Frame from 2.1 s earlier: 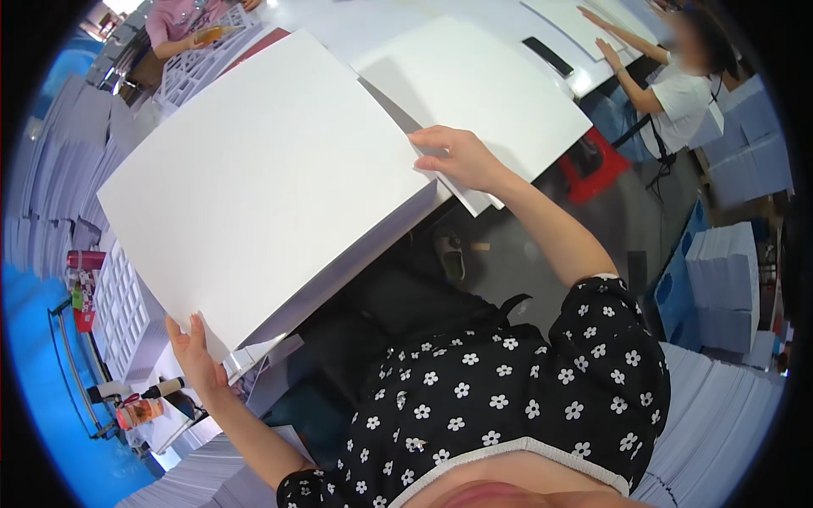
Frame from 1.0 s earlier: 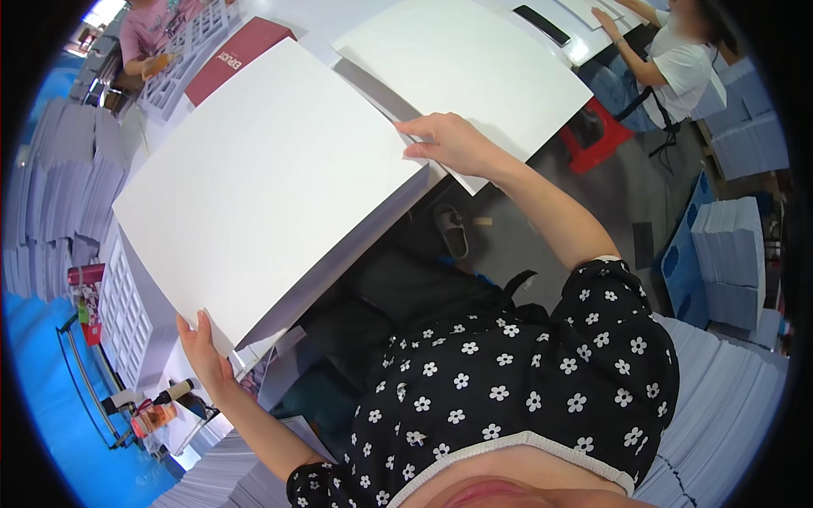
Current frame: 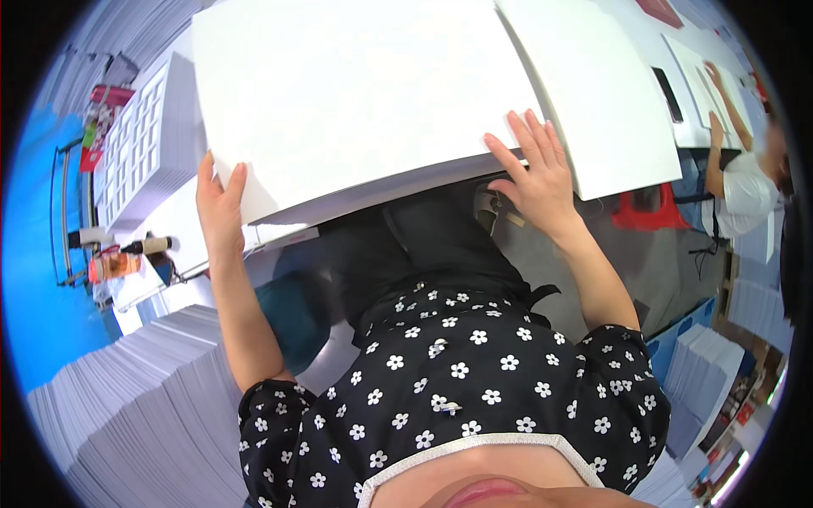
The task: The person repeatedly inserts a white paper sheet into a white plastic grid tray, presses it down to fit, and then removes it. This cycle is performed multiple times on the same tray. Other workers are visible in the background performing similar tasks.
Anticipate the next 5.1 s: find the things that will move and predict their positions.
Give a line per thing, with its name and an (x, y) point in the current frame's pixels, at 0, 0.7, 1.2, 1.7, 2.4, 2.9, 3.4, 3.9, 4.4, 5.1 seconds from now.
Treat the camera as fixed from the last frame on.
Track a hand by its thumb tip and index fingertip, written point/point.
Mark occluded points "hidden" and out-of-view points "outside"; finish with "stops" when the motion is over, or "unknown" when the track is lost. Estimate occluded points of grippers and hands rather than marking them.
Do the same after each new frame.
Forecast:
white paper sheet: (362, 89) (366, 84) (369, 89) (371, 95) (364, 96) (357, 107) (374, 89) (378, 88) (365, 84) (381, 95)
left hand: (242, 164)/(227, 147) (248, 164)/(243, 142) (249, 167)/(242, 146) (240, 176)/(234, 152) (232, 180)/(226, 154) (236, 178)/(230, 152) (253, 173)/(245, 149) (254, 165)/(246, 144) (270, 199)/(253, 189) (249, 204)/(240, 191)
right hand: (497, 185)/(486, 136) (504, 175)/(494, 135) (503, 178)/(492, 135) (491, 190)/(486, 139) (466, 101)/(479, 64) (413, 10)/outside (305, 55)/(315, 18) (241, 95)/(241, 63) (404, 228)/(379, 156) (456, 192)/(491, 128)

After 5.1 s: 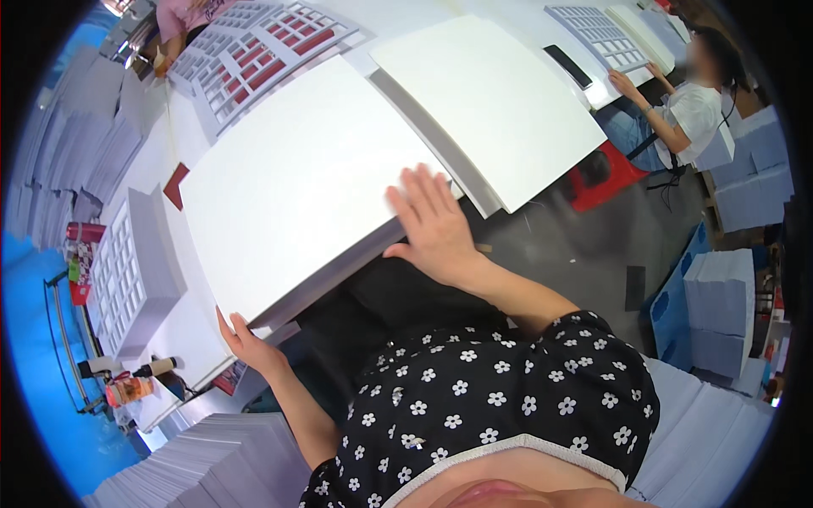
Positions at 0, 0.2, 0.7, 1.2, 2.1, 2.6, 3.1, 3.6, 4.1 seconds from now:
left hand: (230, 315)/(220, 305) (229, 319)/(219, 310) (205, 332)/(202, 315) (230, 295)/(203, 291) (226, 299)/(203, 299) (225, 303)/(203, 300) (225, 299)/(209, 297) (226, 298)/(210, 296) (227, 304)/(211, 302)
right hand: (390, 254)/(396, 189) (404, 246)/(414, 184) (439, 113)/(454, 77) (455, 96)/(467, 87) (456, 98)/(465, 91) (450, 98)/(465, 85) (461, 93)/(474, 75) (361, 38)/(358, 5) (319, 74)/(282, 53)

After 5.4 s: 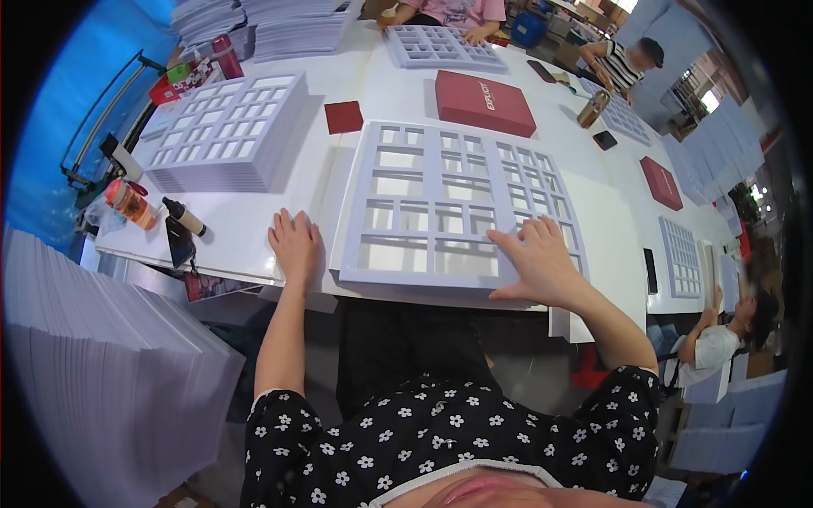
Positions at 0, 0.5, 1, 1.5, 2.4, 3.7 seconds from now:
white paper sheet: (612, 241) (612, 241) (612, 241) (612, 241) (602, 263) (602, 250)
left hand: (312, 228)/(299, 213) (311, 226)/(299, 212) (319, 268)/(306, 245) (315, 262)/(304, 246) (272, 234)/(275, 220) (253, 222)/(267, 209)
right hand: (498, 293)/(496, 234) (481, 287)/(482, 229) (581, 286)/(573, 276) (537, 303)/(551, 286) (558, 316)/(566, 317) (619, 331)/(614, 327)

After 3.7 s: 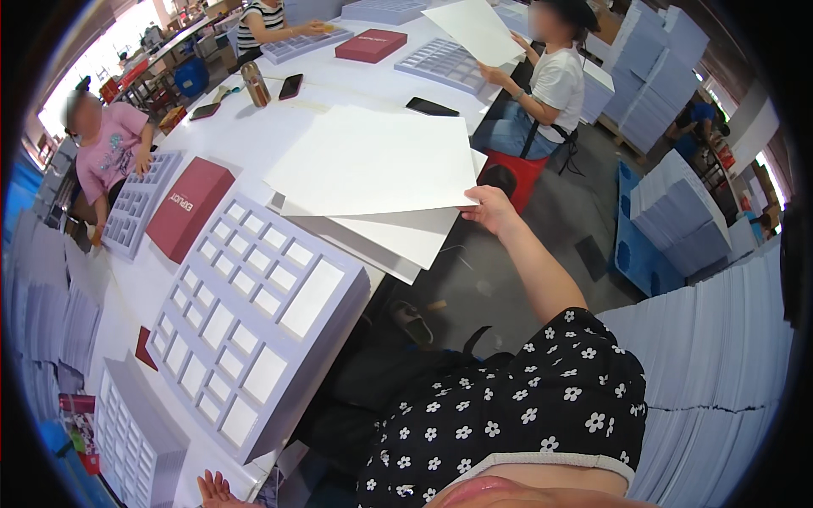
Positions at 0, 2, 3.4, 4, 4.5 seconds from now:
white paper sheet: (375, 163) (238, 313) (230, 345) (221, 353) (225, 366)
right hand: (467, 190)/(461, 190) (344, 265)/(329, 242) (363, 328)/(322, 308) (340, 366)/(297, 359) (338, 356)/(299, 356)

